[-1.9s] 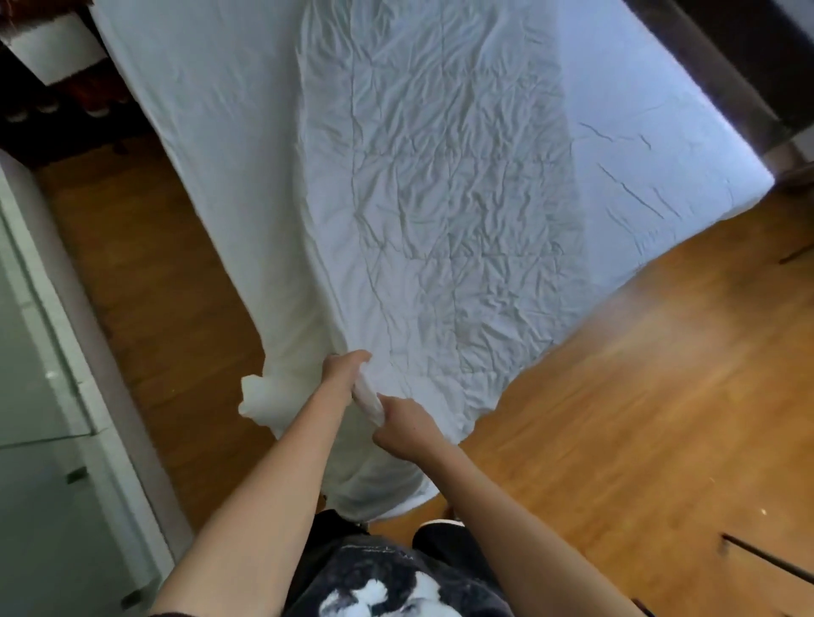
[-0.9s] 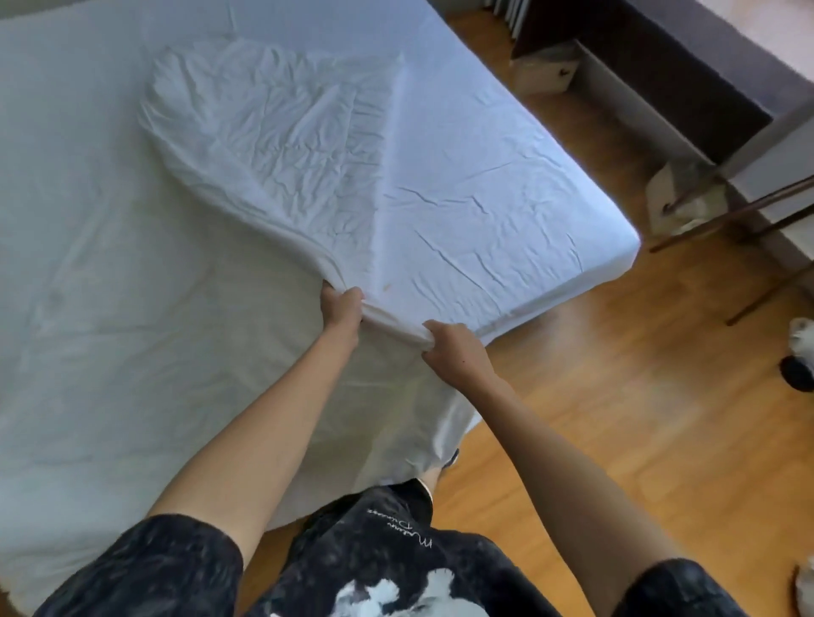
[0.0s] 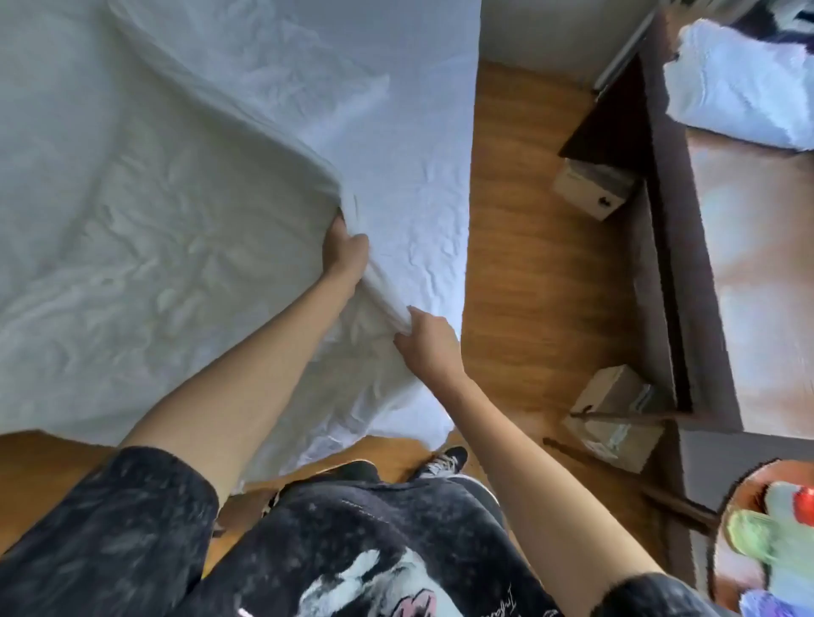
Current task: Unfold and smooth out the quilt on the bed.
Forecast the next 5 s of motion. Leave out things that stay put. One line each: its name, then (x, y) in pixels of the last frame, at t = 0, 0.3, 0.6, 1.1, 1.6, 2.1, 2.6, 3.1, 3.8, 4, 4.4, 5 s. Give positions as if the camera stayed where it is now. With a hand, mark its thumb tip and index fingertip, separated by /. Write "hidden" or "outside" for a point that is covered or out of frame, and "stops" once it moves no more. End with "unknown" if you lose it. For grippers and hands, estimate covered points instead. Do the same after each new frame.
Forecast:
white quilt: (191, 204) (268, 206) (171, 222) (171, 222) (171, 222) (171, 222) (171, 222) (171, 222) (171, 222) (171, 222) (219, 202) (211, 201)
left hand: (358, 242)/(350, 209) (480, 272)/(461, 239) (496, 357)/(478, 326) (448, 396)/(434, 378) (519, 317)/(506, 313) (493, 181)/(487, 183) (487, 112)/(478, 121) (470, 41)/(463, 51) (260, 28)/(234, 25) (236, 57)/(203, 71) (218, 85)/(209, 92) (264, 88)/(259, 83)
right hand: (404, 333)/(403, 315) (516, 358)/(511, 357) (518, 387)/(517, 373) (525, 390)/(520, 380) (618, 284)/(605, 282) (590, 155)/(582, 160) (567, 50)/(559, 61) outside/(505, 5) outside outside (190, 36)/(198, 35) (281, 42)/(284, 30)

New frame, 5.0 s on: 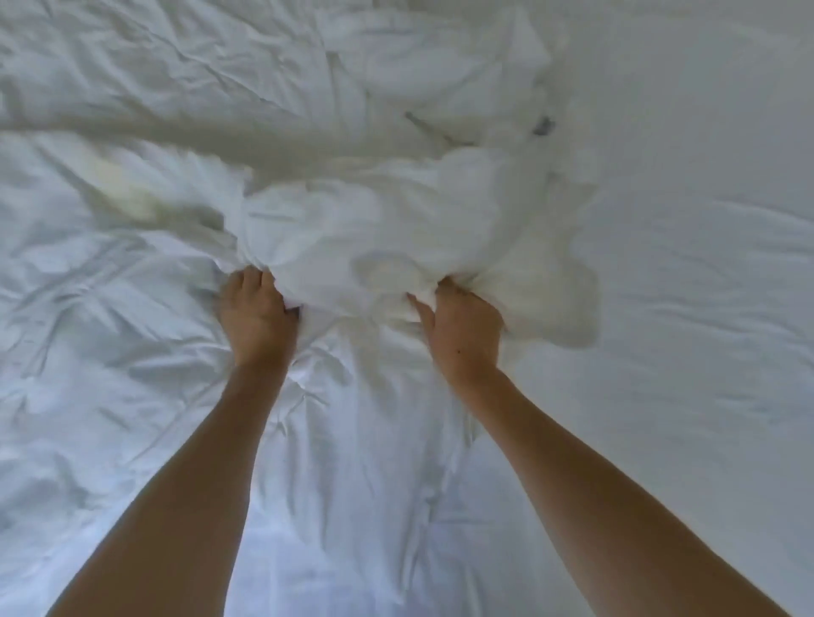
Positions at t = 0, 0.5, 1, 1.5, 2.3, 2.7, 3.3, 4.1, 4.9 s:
white quilt: (203, 242) (67, 278) (124, 440) (142, 469) stops
left hand: (277, 302)/(271, 292) outside outside outside outside unknown
right hand: (411, 306)/(440, 307) outside outside outside outside unknown

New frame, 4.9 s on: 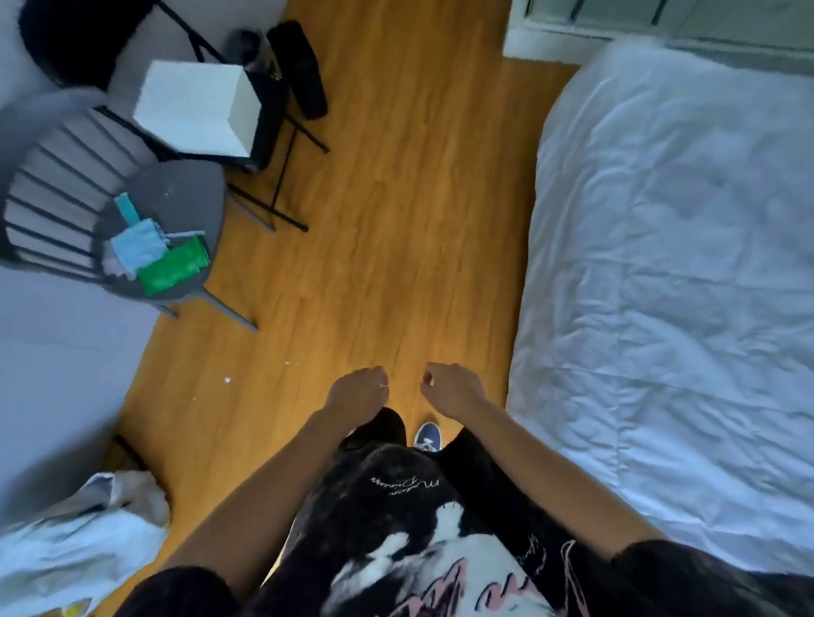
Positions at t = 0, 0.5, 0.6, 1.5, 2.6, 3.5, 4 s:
left hand: (382, 384)/(383, 385) (399, 170)/(399, 177) (407, 141)/(407, 150) outside outside outside outside
right hand: (425, 380)/(428, 382) (443, 171)/(447, 182) (450, 147)/(452, 158) outside outside outside outside

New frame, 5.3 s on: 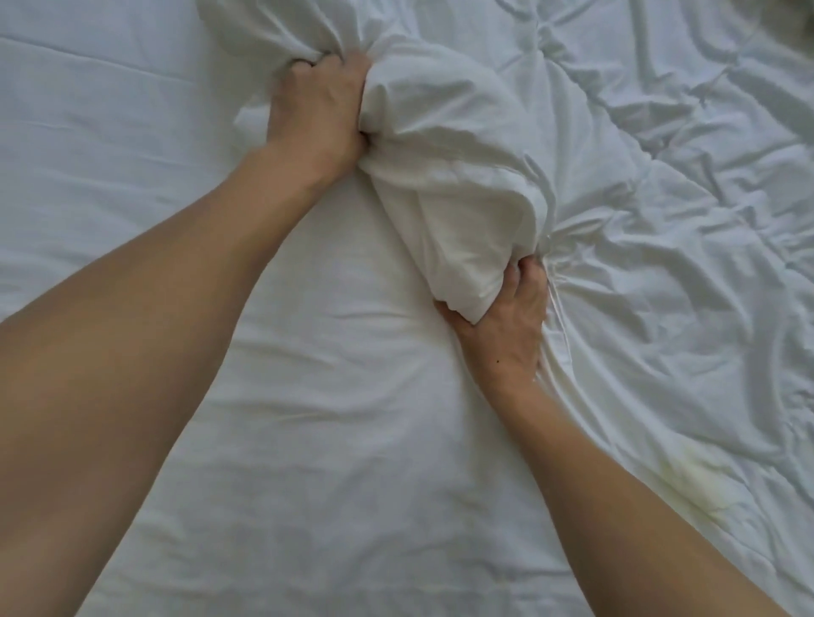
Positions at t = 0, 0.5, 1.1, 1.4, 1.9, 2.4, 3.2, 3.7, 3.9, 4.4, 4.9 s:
white quilt: (623, 216) (640, 232) outside hidden hidden hidden hidden (276, 338) (292, 326) (172, 383) outside
left hand: (349, 115)/(349, 69) (221, 417)/(229, 402) outside unknown
right hand: (438, 293)/(510, 258) (495, 426)/(487, 399) outside outside unknown

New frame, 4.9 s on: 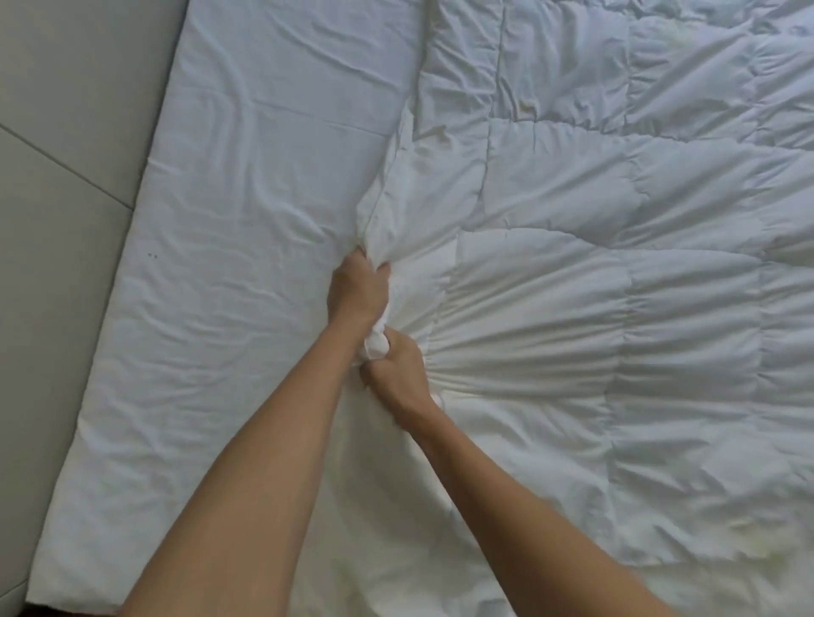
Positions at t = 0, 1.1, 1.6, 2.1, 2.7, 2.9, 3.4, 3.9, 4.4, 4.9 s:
white quilt: (598, 267) (477, 240) (477, 240) (434, 298) (460, 304) stops
left hand: (383, 258)/(368, 255) (197, 263)/(158, 242) (211, 430)/(163, 439) (192, 454)/(172, 444) (173, 546)/(152, 514) (284, 537)/(277, 493) outside/(591, 601) outside outside outside
right hand: (365, 358)/(361, 357) (311, 365)/(325, 330) (277, 556)/(255, 522) (305, 479)/(303, 451) (314, 583)/(300, 558) (393, 569)/(384, 557) outside outside outside outside

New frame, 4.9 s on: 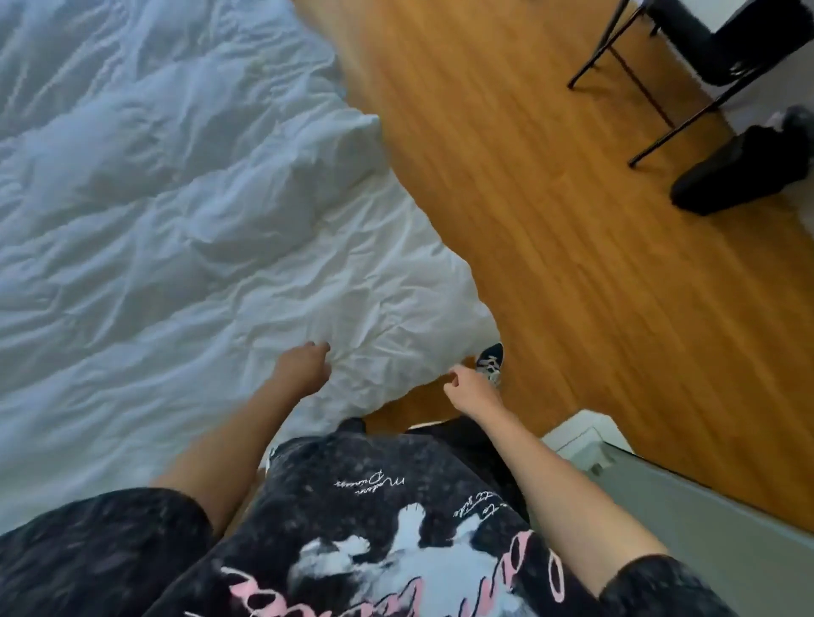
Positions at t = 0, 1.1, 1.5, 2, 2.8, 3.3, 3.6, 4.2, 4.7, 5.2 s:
white quilt: (178, 229) (178, 229) (178, 229) (303, 271) (93, 171) stops
left hand: (326, 357)/(324, 343) (442, 353)/(431, 350) (463, 303)/(427, 308) (455, 319)/(441, 314) (556, 316)/(528, 317) (565, 221)/(543, 230) (526, 73)/(500, 90) outside outside outside
right hand: (447, 380)/(448, 372) (467, 280)/(448, 272) (447, 281)/(405, 278) (432, 278)/(433, 283) (544, 231)/(525, 234) (549, 111)/(531, 121) outside outside outside outside

